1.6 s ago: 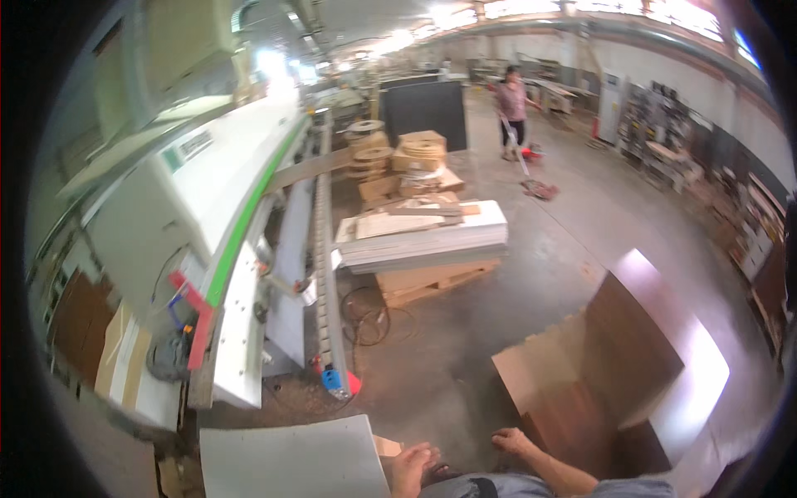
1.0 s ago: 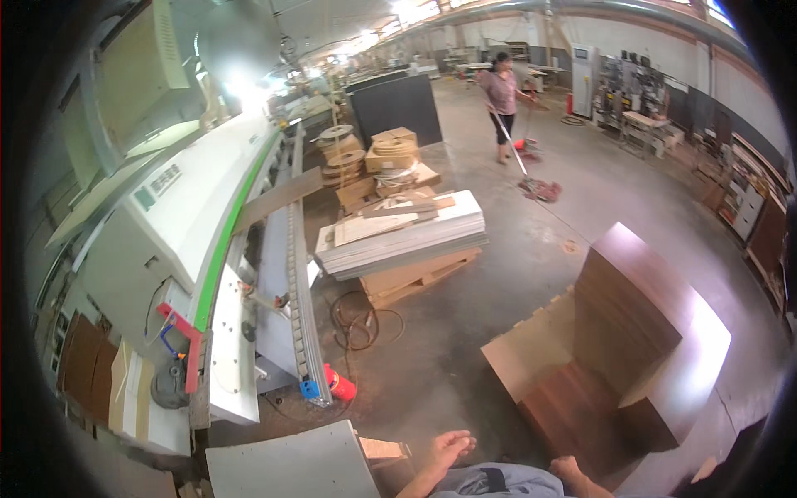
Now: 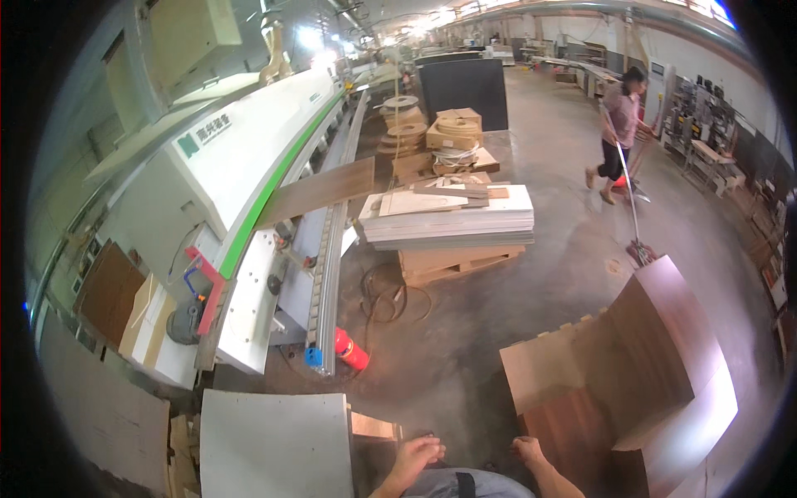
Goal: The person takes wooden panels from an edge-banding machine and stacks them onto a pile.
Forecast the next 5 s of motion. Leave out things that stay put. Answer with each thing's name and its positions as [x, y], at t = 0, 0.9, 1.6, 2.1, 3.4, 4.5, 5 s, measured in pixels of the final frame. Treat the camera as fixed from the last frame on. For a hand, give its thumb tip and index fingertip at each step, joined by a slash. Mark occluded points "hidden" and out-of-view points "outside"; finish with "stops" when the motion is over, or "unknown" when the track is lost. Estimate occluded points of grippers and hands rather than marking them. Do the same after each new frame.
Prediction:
brown wood-grain panel: [319, 192] [319, 192] [263, 283] [271, 327] [509, 353] [539, 424] [596, 448]
left hand: [435, 447]/[439, 441] [296, 357]/[300, 353] [230, 346]/[237, 341] [243, 387]/[245, 380] [519, 426]/[502, 384] [498, 412]/[497, 394] [544, 427]/[545, 422]
right hand: [514, 442]/[511, 442] [380, 311]/[379, 316] [352, 330]/[355, 330] [452, 354]/[449, 353] [492, 450]/[487, 445] outside outside

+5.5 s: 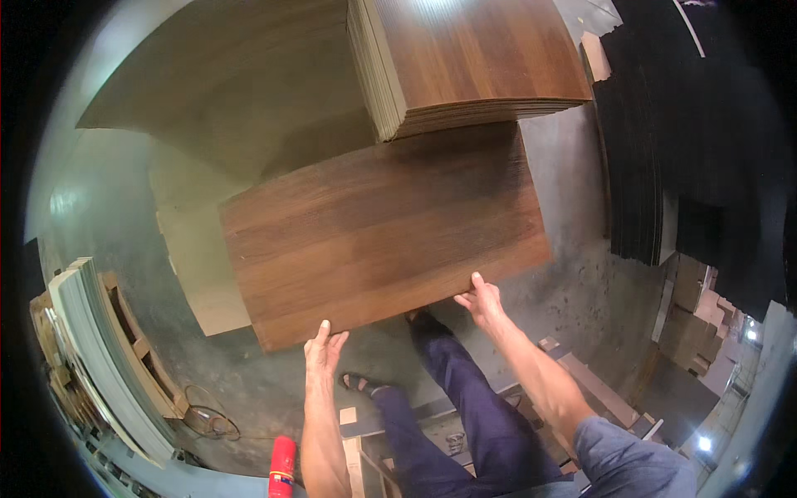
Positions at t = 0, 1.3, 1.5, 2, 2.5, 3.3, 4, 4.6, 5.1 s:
brown wood-grain panel: [389, 234] [354, 209] [302, 482] stops
left hand: [327, 323]/[327, 317] [278, 285]/[259, 293] [337, 340]/[333, 345] [394, 486]/[384, 473] outside outside outside outside outside
right hand: [477, 271]/[468, 278] [533, 193]/[543, 184] [531, 264]/[535, 254] [456, 383]/[456, 390] [322, 404]/[322, 398] [305, 468]/[304, 456] outside outside outside

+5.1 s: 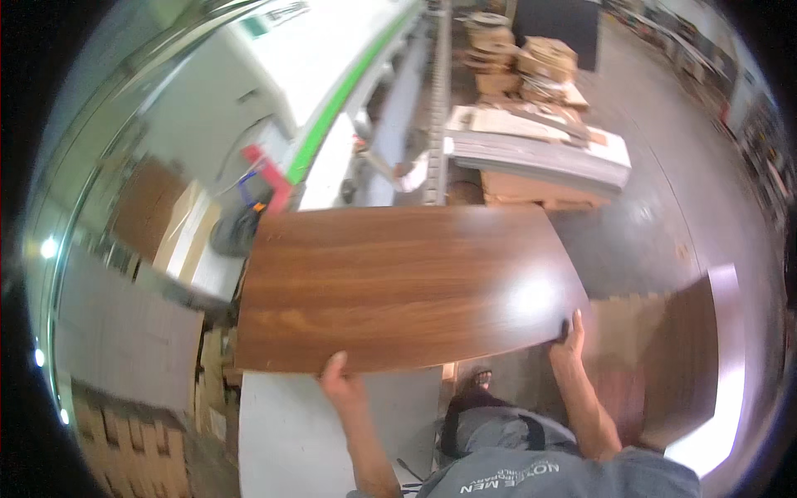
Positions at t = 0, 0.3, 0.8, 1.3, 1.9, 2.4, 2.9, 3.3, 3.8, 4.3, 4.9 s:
brown wood-grain panel: [408, 289] [459, 258] [544, 272] [571, 280] [624, 329] [592, 376] [609, 427] [603, 438] [603, 437] [596, 438] [586, 438]
left hand: [346, 359]/[335, 341] [538, 360]/[537, 355] [593, 371]/[563, 343] [614, 377]/[590, 339] [625, 406]/[621, 362] [585, 380]/[586, 363] [594, 397]/[597, 390] [585, 405]/[584, 403] [600, 367]/[597, 357] [606, 379]/[601, 374] [606, 379]/[601, 371]
right hand: [574, 311]/[563, 310] [545, 361]/[538, 357] [576, 405]/[566, 401] [581, 405]/[570, 402] [579, 417]/[568, 412] [575, 481]/[570, 485] outside [570, 496]/[560, 497] outside outside outside

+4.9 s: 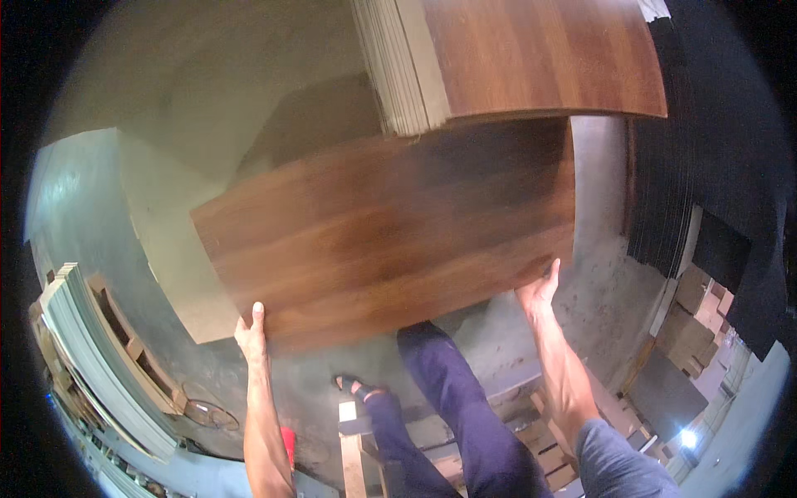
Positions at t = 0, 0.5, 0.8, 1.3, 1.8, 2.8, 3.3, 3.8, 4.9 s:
brown wood-grain panel: [398, 234] [391, 231] [378, 210] stops
left hand: [259, 303]/[253, 298] [267, 318]/[240, 320] [381, 429]/[370, 414] outside outside outside outside outside outside
right hand: [559, 260]/[532, 249] [528, 289]/[518, 290] [503, 373]/[504, 371] [339, 482]/[339, 469] outside [531, 462]/[531, 448] [528, 466]/[524, 450] [525, 463]/[520, 449] [518, 463]/[514, 449]

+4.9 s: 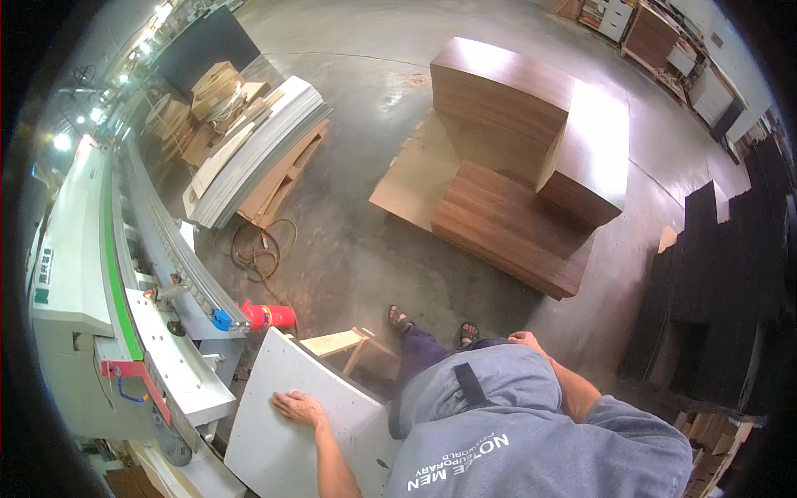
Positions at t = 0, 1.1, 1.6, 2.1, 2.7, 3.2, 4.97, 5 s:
right hand: [509, 342]/[508, 340] [504, 340]/[505, 339] [504, 340]/[506, 340] [498, 318]/[501, 319] [481, 306]/[485, 307] [485, 307]/[489, 307] [492, 335]/[497, 335] [492, 334]/[498, 335]

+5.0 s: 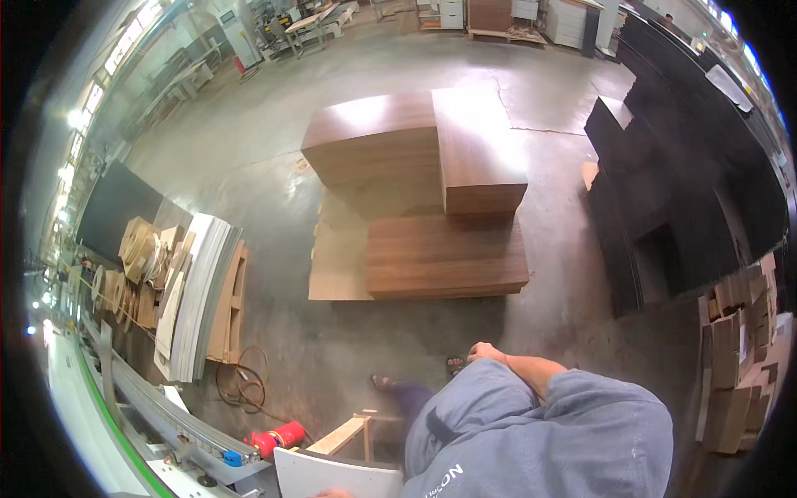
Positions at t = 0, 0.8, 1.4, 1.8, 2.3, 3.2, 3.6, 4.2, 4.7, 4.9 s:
brown wood-grain panel: [106, 355] [106, 355] [106, 355] [106, 355] [106, 355] [247, 455] [254, 455] [236, 354] [258, 378] [292, 356]
left hand: [321, 492]/[313, 496] [327, 491]/outside [326, 490]/[315, 497] [327, 491]/[315, 497] outside outside [229, 457]/[230, 457] [257, 371]/[237, 391] [233, 392]/[233, 394] [243, 382]/[239, 382]
right hand: [463, 362]/[471, 359] [477, 351]/[480, 349] [468, 346]/[471, 340] [435, 336]/[436, 338] [267, 373]/[273, 374] [223, 395]/[232, 395] [265, 348]/[267, 352] [333, 354]/[329, 360] [345, 323]/[348, 321] [370, 301]/[382, 297]

